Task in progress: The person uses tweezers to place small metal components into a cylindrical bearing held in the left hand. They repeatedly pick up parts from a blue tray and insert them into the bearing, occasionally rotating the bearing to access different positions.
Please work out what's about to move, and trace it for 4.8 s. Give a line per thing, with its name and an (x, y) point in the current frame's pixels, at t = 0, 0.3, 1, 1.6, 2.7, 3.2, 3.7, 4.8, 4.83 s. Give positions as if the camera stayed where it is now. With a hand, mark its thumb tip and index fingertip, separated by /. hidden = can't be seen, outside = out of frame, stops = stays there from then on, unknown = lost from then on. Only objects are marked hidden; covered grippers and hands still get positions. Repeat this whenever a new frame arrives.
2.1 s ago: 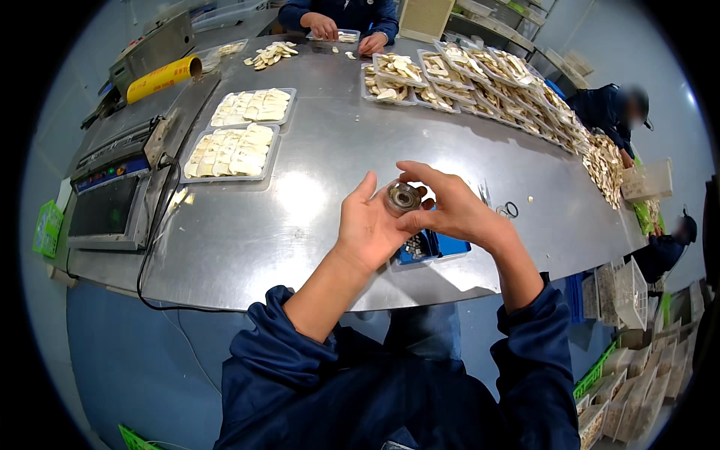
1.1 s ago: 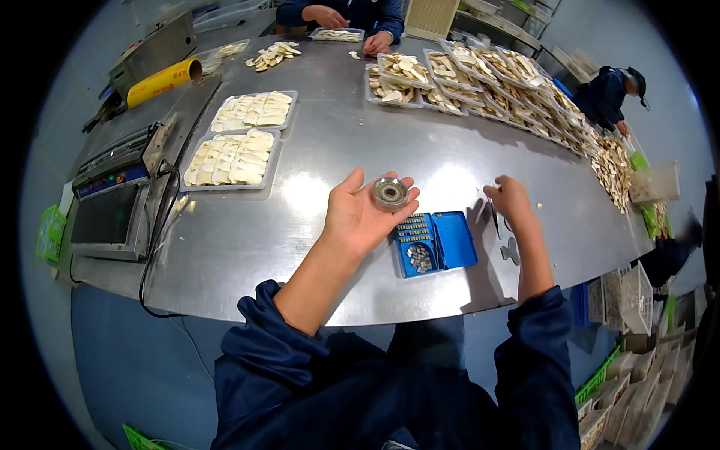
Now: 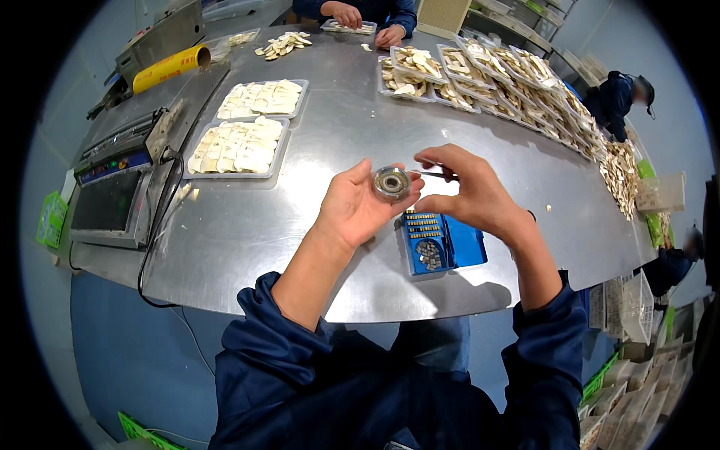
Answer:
metal tweezers: (433, 174) (417, 186) (460, 165) (418, 174) (430, 177) (423, 181) (416, 182) stops
left hand: (366, 161)/(402, 167) (369, 161)/(414, 168) (367, 161)/(397, 160) (368, 164)/(398, 164) (372, 160)/(414, 171) (378, 163)/(420, 165) (372, 167)/(400, 167) (379, 170)/(406, 169) (379, 170)/(406, 169)
right hand: (420, 208)/(421, 159) (406, 213)/(398, 159) (468, 176)/(468, 167) (435, 177)/(437, 168) (419, 206)/(412, 156) (406, 207)/(403, 150) (437, 182)/(433, 177) (427, 190)/(420, 182) (427, 190)/(420, 182)

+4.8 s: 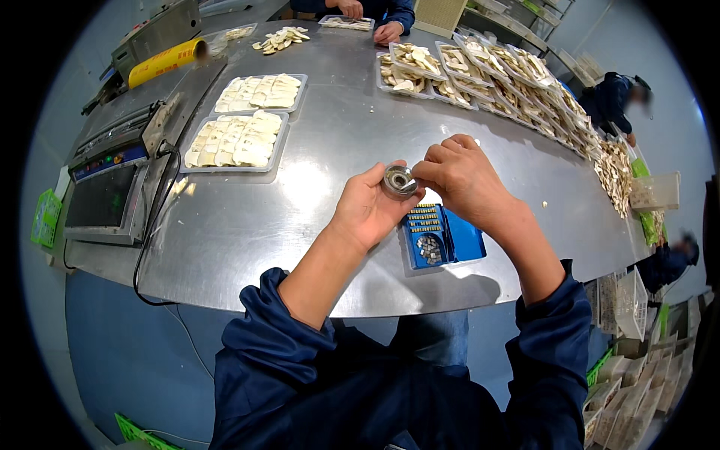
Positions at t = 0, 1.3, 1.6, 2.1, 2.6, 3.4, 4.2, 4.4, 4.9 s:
round metal bearing: (399, 180) (393, 176) (392, 176) (392, 176) (392, 176) (382, 172) stops
metal tweezers: (414, 179) (421, 209) (407, 210) (404, 208) (404, 207) (434, 241) (426, 237) stops
left hand: (380, 164)/(407, 164) (364, 159)/(397, 157) (360, 159)/(396, 158) unknown
right hand: (428, 184)/(422, 177) (428, 224)/(433, 218) (414, 225)/(422, 236) (410, 224)/(419, 236) (410, 224)/(418, 237) (440, 250)/(446, 257) (430, 244)/(435, 253) stops

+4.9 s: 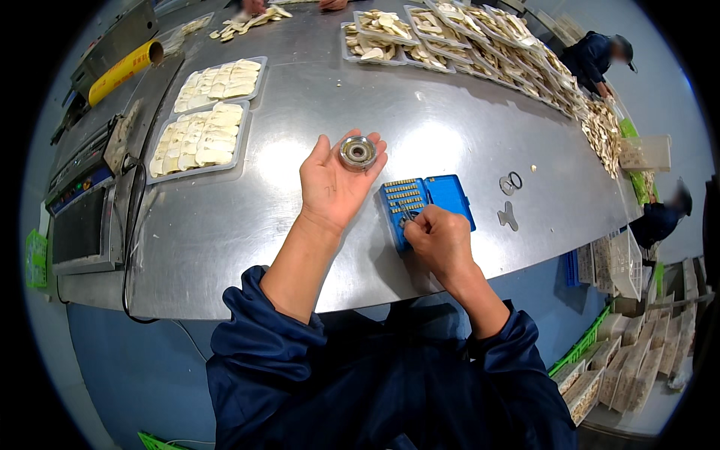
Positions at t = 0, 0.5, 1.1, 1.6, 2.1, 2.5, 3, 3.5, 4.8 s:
metal tweezers: (407, 215) (409, 217) (420, 207) (415, 207) (414, 203) (385, 187) (383, 188) stops
right hand: (413, 223)/(421, 233) (415, 224)/(422, 231) (429, 213)/(437, 221) (424, 211)/(433, 220) (424, 211)/(433, 217) (394, 203)/(402, 213) (391, 201)/(398, 211) stops

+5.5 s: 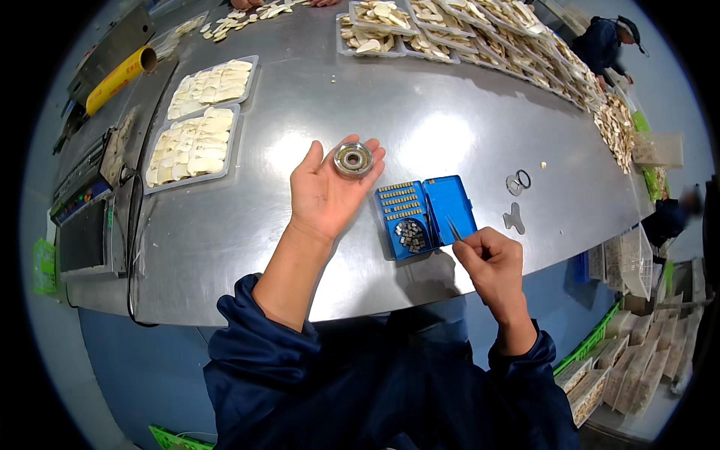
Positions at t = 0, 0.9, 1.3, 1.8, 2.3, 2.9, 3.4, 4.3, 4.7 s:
metal tweezers: (454, 231) (454, 197) (489, 179) (502, 192) stops
right hand: (459, 244)/(464, 252) (463, 209)/(468, 211) (492, 183)/(499, 184) (436, 184)/(437, 175) (461, 193)/(460, 187) (448, 195)/(448, 194) (407, 213)/(406, 206) (414, 217)/(406, 214) (422, 205)/(418, 195)

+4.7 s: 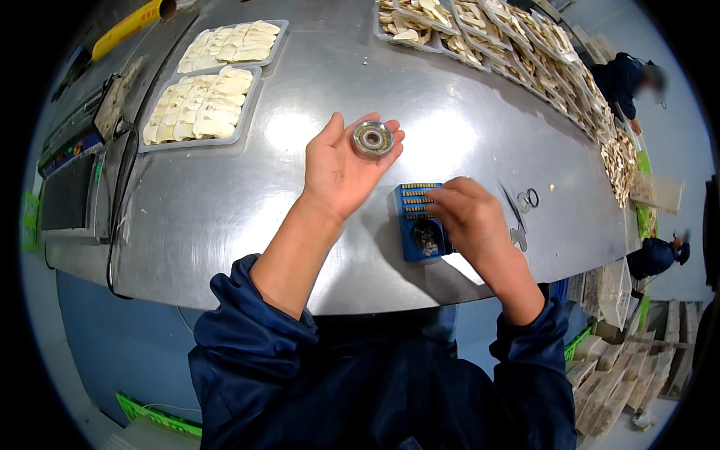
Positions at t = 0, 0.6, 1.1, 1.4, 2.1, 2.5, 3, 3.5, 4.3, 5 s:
metal tweezers: (512, 205) (502, 195) (499, 205) (470, 209) (446, 197) (445, 202) (441, 204) (439, 207) (446, 213) (433, 216)
right hand: (442, 207)/(441, 197) (509, 201)/(514, 194) (497, 219)/(506, 208) (472, 224)/(478, 222) (450, 210)/(457, 217) (453, 217)/(458, 223) (449, 217)/(453, 224) (443, 218)/(450, 220) (448, 225)/(455, 223) (442, 227)/(445, 234)

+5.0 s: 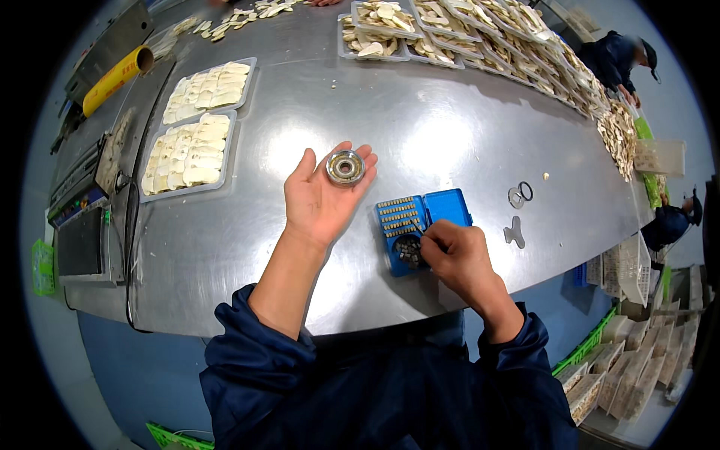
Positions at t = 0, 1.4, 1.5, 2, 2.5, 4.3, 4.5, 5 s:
right hand: (426, 239)/(431, 245) (418, 234)/(427, 242) (418, 235)/(426, 244) (416, 236)/(424, 244) (424, 230)/(432, 238) (432, 233)/(441, 243) (434, 235)/(443, 245) (436, 242)/(445, 252)

